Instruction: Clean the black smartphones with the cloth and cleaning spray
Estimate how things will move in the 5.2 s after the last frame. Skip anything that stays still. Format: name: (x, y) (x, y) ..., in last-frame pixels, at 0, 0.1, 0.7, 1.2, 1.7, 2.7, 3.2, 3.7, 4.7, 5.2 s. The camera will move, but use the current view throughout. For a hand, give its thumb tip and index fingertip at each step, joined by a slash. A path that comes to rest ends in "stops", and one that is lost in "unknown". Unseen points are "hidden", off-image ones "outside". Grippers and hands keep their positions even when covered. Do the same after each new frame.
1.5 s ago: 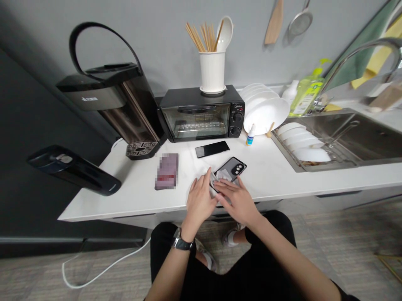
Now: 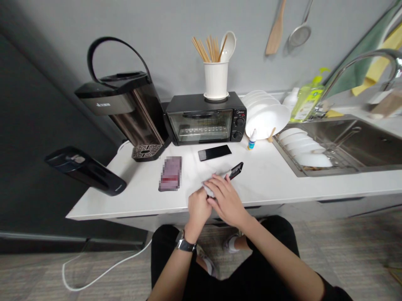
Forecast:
small white cloth: (210, 189) (206, 194) (232, 168) (240, 165) (207, 193) (235, 169) (228, 175) (209, 189) (230, 171) (228, 174)
right hand: (210, 198)/(205, 184) (204, 206)/(199, 190) (213, 190)/(219, 172) (223, 177)/(227, 166) (202, 208)/(204, 186) (223, 177)/(228, 167) (218, 183)/(222, 168) (201, 207)/(206, 184) (218, 179)/(225, 165) (219, 181)/(223, 165)

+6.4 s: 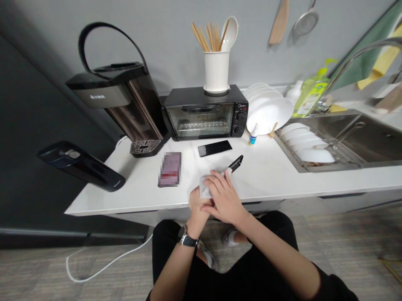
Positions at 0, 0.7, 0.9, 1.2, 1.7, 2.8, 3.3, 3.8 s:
small white cloth: (207, 186) (226, 163) (222, 167) (215, 173) (205, 182) hidden (220, 173) hidden
left hand: (210, 191)/(212, 193) (214, 185)/(214, 182) (209, 190)/(210, 190) (215, 184)/(213, 185) (209, 190)/(210, 190) (215, 184)/(213, 186) (215, 185)/(214, 187) (207, 190)/(210, 192)
right hand: (199, 204)/(203, 181) (217, 161)/(213, 163) (201, 181)/(199, 182) (217, 160)/(218, 166) (201, 183)/(204, 188) (223, 159)/(221, 167) (220, 164)/(221, 170) (197, 184)/(200, 186)

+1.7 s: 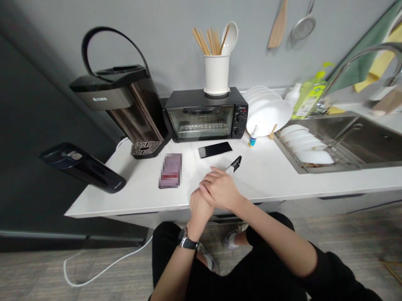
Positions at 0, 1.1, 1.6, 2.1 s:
small white cloth: (205, 183) hidden (221, 174) hidden
left hand: (210, 191)/(211, 191) (216, 185)/(213, 187) (216, 186)/(214, 188) (208, 191)/(211, 193)
right hand: (202, 184)/(205, 189) (223, 160)/(222, 168) (221, 165)/(221, 171) (197, 185)/(201, 187)

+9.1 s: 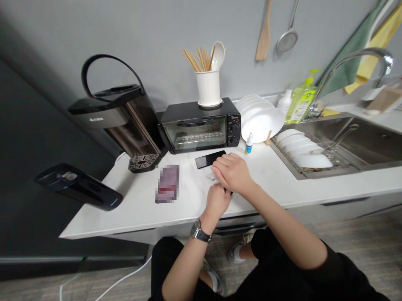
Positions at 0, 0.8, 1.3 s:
small white cloth: (214, 176) (245, 171) (216, 188)
right hand: (210, 168)/(214, 173) (250, 161)/(249, 176) (220, 185)/(216, 184)

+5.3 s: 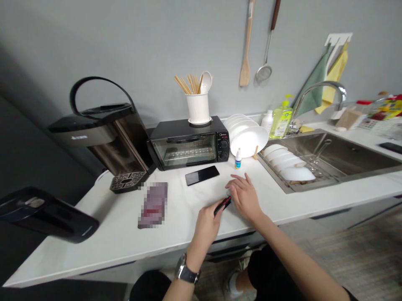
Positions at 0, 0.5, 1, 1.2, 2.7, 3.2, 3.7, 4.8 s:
smartphone with black edges and silver back: (227, 201) (227, 200) (232, 196) (226, 202) (225, 202) (225, 203) (232, 193) (218, 202)
small white cloth: (231, 194) (238, 195) (211, 206) (237, 190) (231, 195) (233, 193) (210, 208) (213, 195)
left hand: (222, 206)/(229, 202) (222, 206)/(229, 201) (219, 209)/(225, 212) (224, 204)/(229, 199) (222, 204)/(228, 201) (222, 207)/(227, 203) (213, 207)/(220, 210) (222, 203)/(225, 206)
right hand: (231, 187)/(225, 191) (235, 182)/(231, 187) (214, 203)/(207, 202) (237, 179)/(231, 182) (230, 182)/(224, 187) (232, 183)/(227, 189) (210, 202)/(210, 206) (209, 191)/(209, 198)

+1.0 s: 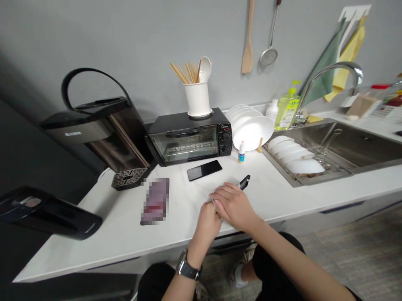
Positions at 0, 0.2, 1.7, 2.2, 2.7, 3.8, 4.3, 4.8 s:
smartphone with black edges and silver back: (236, 191) (229, 197) (228, 197) (228, 199) (236, 188) (221, 197) (223, 193) (220, 205)
small white cloth: (214, 201) (241, 184) (234, 190) (237, 188) (213, 204) (215, 191) (225, 183) (208, 193)
left hand: (222, 205)/(229, 208) (227, 200)/(232, 194) (225, 200)/(231, 196) (225, 202)/(231, 198) (216, 203)/(224, 205) (225, 198)/(229, 202) (227, 198)/(230, 205) (223, 201)/(228, 204)
right hand: (216, 198)/(210, 198) (241, 173)/(234, 176) (233, 177)/(227, 181) (235, 178)/(230, 184) (213, 198)/(213, 201) (211, 187)/(211, 194) (226, 161)/(224, 180) (206, 188)/(210, 190)

